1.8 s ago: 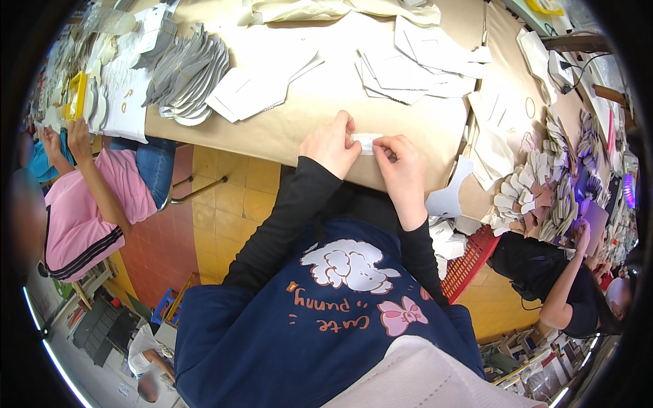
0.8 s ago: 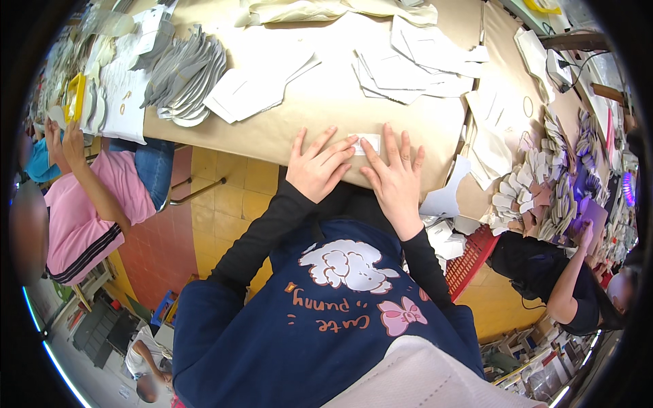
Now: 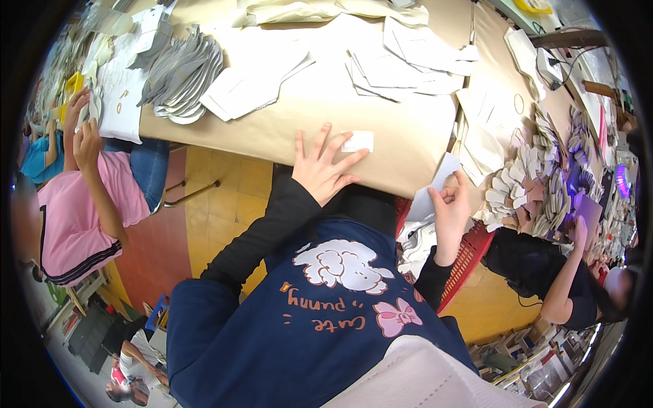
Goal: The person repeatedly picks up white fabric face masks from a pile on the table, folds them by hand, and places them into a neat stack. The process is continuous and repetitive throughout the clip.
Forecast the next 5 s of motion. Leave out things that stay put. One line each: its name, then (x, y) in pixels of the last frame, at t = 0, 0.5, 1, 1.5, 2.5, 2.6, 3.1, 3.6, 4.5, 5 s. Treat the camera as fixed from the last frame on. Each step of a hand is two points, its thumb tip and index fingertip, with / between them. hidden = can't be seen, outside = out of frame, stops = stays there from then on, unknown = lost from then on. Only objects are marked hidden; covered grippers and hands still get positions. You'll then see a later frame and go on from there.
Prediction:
white fabric piece with slot: (431, 192) (384, 211) (364, 171) (371, 178) (361, 153) stops
left hand: (354, 179)/(365, 149) (342, 172)/(359, 163) (347, 164)/(349, 150) (340, 162)/(342, 154) (334, 151)/(329, 147) (336, 151)/(330, 146) (336, 148)/(328, 142) (337, 146)/(330, 140) stops
right hand: (431, 193)/(454, 174) (400, 239)/(407, 235) (387, 176)/(401, 142) (445, 188)/(398, 191) (379, 156)/(379, 148) (379, 156)/(379, 148) (379, 153)/(379, 146) (377, 150)/(378, 143) (377, 150)/(375, 141) (377, 152)/(372, 138)

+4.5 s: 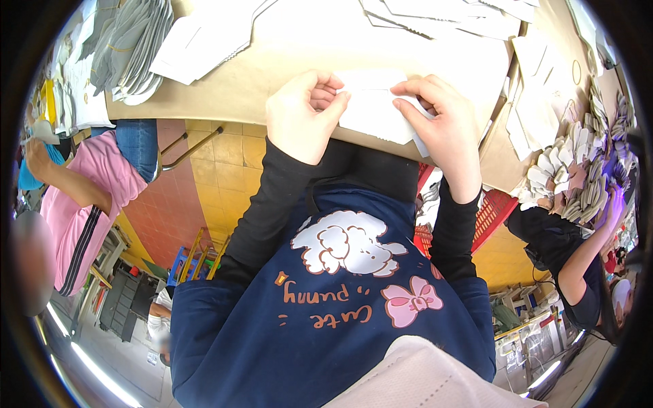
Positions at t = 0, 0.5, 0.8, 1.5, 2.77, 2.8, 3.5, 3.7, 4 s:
white fabric piece with slot: (375, 105) (375, 106) (374, 107) (373, 108) (375, 115) (376, 114) (366, 113) (208, 41) (191, 39)
left hand: (346, 92)/(335, 87) (346, 91)/(336, 84) (346, 90)/(335, 86) (352, 100)/(350, 88) (351, 96)/(348, 90) (351, 96)/(348, 89) (303, 81)/(299, 65) (177, 62)/(164, 49) (247, 70)/(239, 59)
right hand: (401, 102)/(398, 89) (400, 103)/(393, 85) (398, 103)/(392, 85) (389, 103)/(373, 79) (374, 78)/(396, 15) (381, 79)/(405, 16) (490, 118)/(489, 102) (485, 110)/(484, 97) (498, 138)/(507, 127)

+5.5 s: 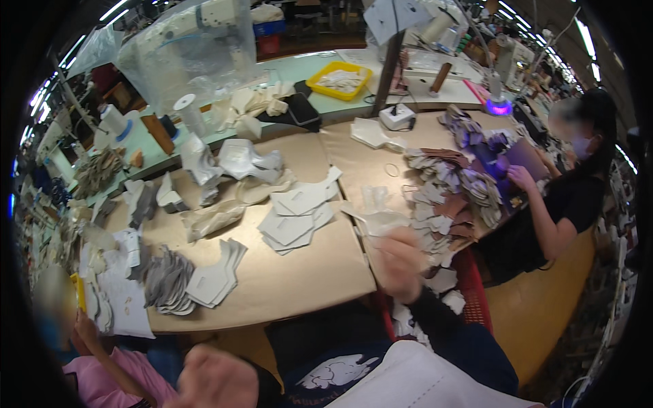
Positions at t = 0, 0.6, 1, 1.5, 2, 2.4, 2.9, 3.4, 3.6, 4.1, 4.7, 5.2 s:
white fabric piece with backing patch: (304, 197) (304, 197) (304, 197) (304, 197) (304, 197) (304, 197) (304, 197) (308, 191) (302, 200) (316, 273) (324, 271) (317, 274)
left hand: (213, 380)/(213, 369) outside outside outside (275, 299)/(258, 286) (287, 292)/(283, 287) (291, 289)/(289, 289) (295, 291)/(293, 289) (295, 290)/(292, 285) (318, 274)/(286, 243) (325, 289)/(319, 269) (312, 289)/(313, 278)
right hand: (376, 255)/(368, 245) (326, 275)/(321, 264) (326, 275)/(322, 266) (329, 276)/(323, 268) (332, 275)/(326, 268) (369, 229)/(367, 221) (311, 225)/(309, 211) (311, 203)/(308, 198) (314, 197)/(313, 198) (346, 251)/(334, 254) (335, 284)/(332, 281) (330, 288)/(329, 283)

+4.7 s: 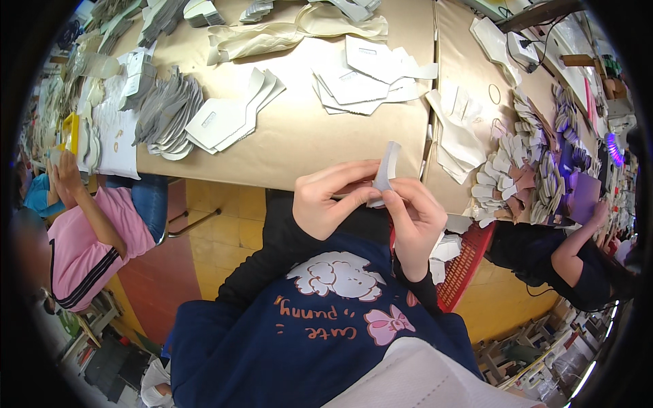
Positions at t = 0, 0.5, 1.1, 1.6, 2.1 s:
white fabric piece with backing patch: (385, 173) (375, 173) (363, 170) (368, 167) (369, 174)
left hand: (370, 191)/(376, 163) (356, 183)/(364, 172) (344, 178)/(349, 172) (354, 181)/(359, 170) (353, 183)/(360, 176)
right hand: (386, 192)/(383, 186) (377, 193)/(380, 186) (369, 187)/(371, 183) (374, 186)/(376, 178) (378, 189)/(377, 181)

